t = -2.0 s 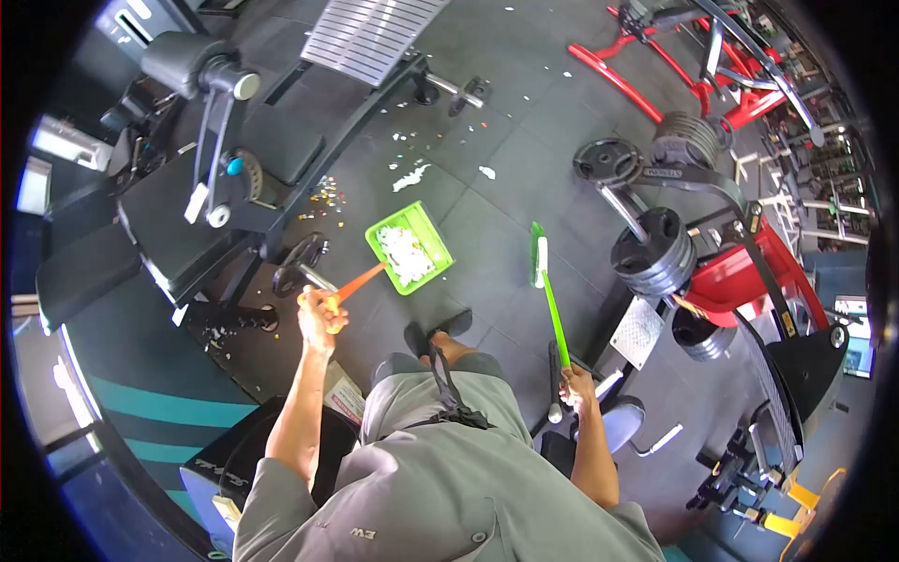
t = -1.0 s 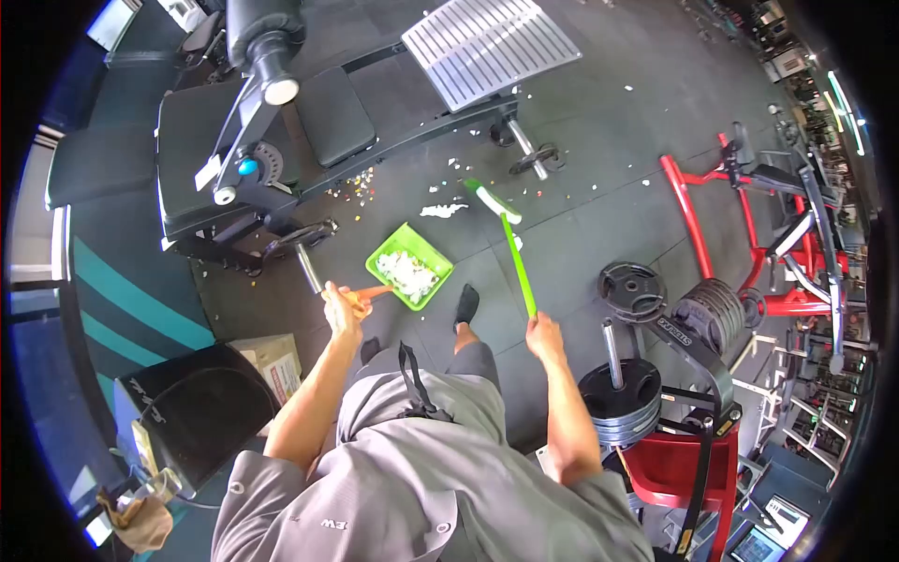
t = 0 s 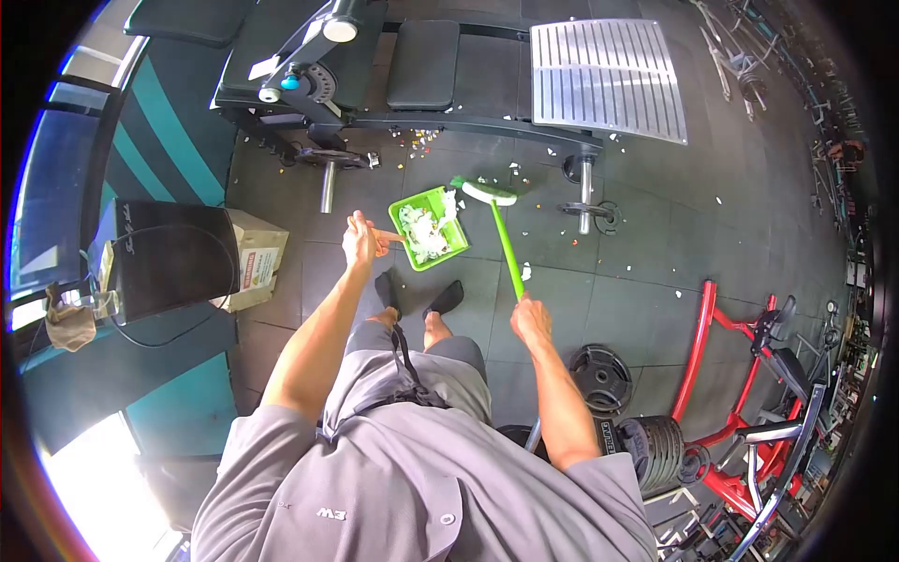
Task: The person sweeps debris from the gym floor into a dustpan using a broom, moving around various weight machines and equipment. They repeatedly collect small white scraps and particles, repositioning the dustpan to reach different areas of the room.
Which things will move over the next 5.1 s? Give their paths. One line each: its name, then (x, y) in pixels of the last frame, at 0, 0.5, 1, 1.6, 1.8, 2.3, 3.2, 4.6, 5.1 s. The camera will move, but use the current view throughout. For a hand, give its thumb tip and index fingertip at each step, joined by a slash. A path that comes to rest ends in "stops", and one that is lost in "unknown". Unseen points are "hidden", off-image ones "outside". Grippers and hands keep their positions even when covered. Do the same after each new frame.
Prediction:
green broom: (503, 236) (483, 311) (496, 270) (440, 255) (425, 211) (399, 168) (448, 193) (455, 248) (418, 286)
green dustpan with orange handle: (427, 229) (401, 255) (374, 285) (378, 242) (367, 235) (355, 225) (371, 225) (386, 248) (373, 258)
long crumpled white tissue: (449, 205) (418, 228) (393, 252) hidden hidden hidden hidden hidden hidden
crumpled blue and white wrapper: (372, 160) (372, 160) (372, 160) (372, 160) (372, 160) (372, 160) (372, 160) (395, 233) (418, 249)
left hand: (358, 210)/(369, 223) (296, 292)/(309, 295) (284, 322)/(303, 321) (299, 269)/(317, 273) (300, 275)/(318, 279) (302, 275)/(321, 279) (292, 262)/(313, 265) (298, 244)/(313, 250) (292, 257)/(309, 261)
right hand: (520, 305)/(523, 303) (513, 408)/(522, 395) (527, 342)/(530, 343) (505, 304)/(506, 296) (503, 268)/(501, 250) (466, 194)/(461, 182) (527, 233)/(523, 221) (490, 314)/(496, 306) (454, 359)/(458, 351)

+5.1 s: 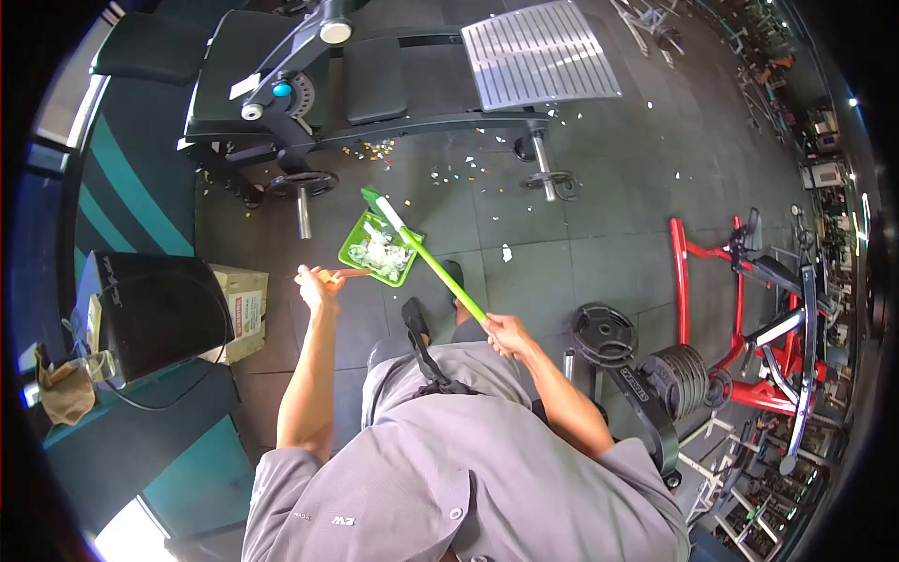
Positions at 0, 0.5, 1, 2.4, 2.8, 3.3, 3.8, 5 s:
green broom: (431, 263) (551, 288) (549, 286) (606, 267) (619, 271) (621, 256) (576, 255) (583, 284)
green dustpan with orange handle: (381, 249) (443, 246) (498, 250) (541, 220) (542, 223) (541, 223) (528, 224) (475, 242)
crumpled blue and white wrapper: (419, 229) (447, 235) (491, 241) (523, 216) (522, 216) (521, 218) (511, 219) (466, 229)
left hand: (300, 265)/(316, 267) (341, 259)/(358, 268) (460, 216)/(462, 231) (489, 182)/(491, 199) (491, 184)/(493, 202) (493, 183)/(495, 199) (478, 184)/(479, 200) (327, 309)/(345, 312)
right hand: (485, 320)/(483, 315) (566, 366)/(567, 363) (549, 342)/(546, 344) (624, 332)/(623, 328) (620, 316)/(618, 321) (624, 307)/(624, 308) (609, 318)/(607, 317) (641, 384)/(634, 377)

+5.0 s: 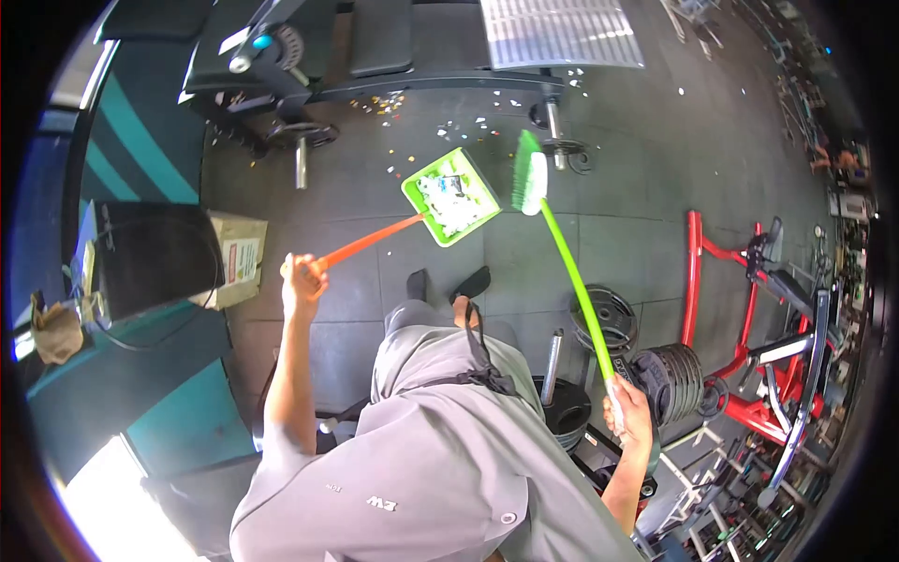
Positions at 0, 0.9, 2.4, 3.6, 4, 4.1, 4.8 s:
green broom: (566, 257) (556, 309) (728, 245) (738, 319) (714, 352) (715, 348) (730, 317)
green dustpan with orange handle: (449, 198) (442, 218) (733, 180) (729, 203) (732, 224) stops
left hand: (288, 255)/(306, 260) (306, 240)/(328, 252) (714, 124)/(710, 137) (733, 144)/(727, 151) (751, 160)/(743, 166) (751, 160)/(743, 166) (742, 159)/(735, 167)
right hand: (616, 383)/(611, 373) (570, 379)/(559, 381) (713, 261)/(707, 260) (730, 331)/(723, 332) (705, 368)/(705, 370) (706, 373)/(705, 375) (723, 350)/(719, 352)

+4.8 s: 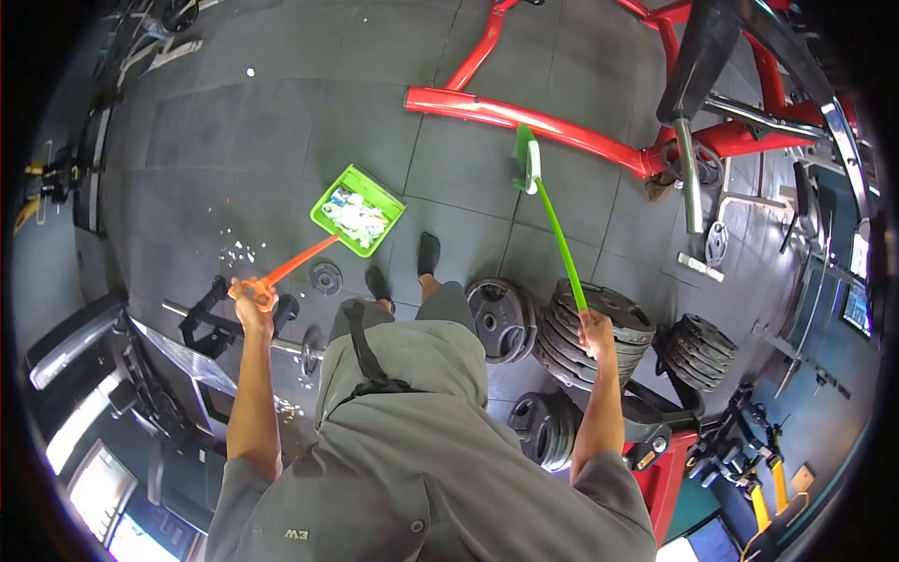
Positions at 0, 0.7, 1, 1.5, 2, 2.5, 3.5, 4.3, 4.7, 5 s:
green broom: (553, 222) (514, 212) (533, 194) (421, 204) (383, 166) (321, 171) (298, 50) outside outside outside
green dustpan with orange handle: (357, 212) (331, 221) (318, 224) (303, 231) (278, 236) (246, 250) (224, 154) (235, 5) (208, 11) (193, 24)
left hand: (233, 279)/(254, 279) (226, 265)/(245, 265) (228, 251)/(247, 253) (228, 253)/(248, 256) (214, 260)/(234, 264) (206, 250)/(229, 254) (182, 261)/(196, 252) (193, 24)/(208, 27) (174, 38)/(188, 39) (159, 88)/(172, 80)
right hand: (582, 309)/(579, 317) (566, 289)/(568, 298) (581, 273)/(583, 282) (496, 265)/(504, 266) (450, 222)/(452, 231) (390, 222)/(400, 229) (345, 94)/(353, 109) outside outside outside

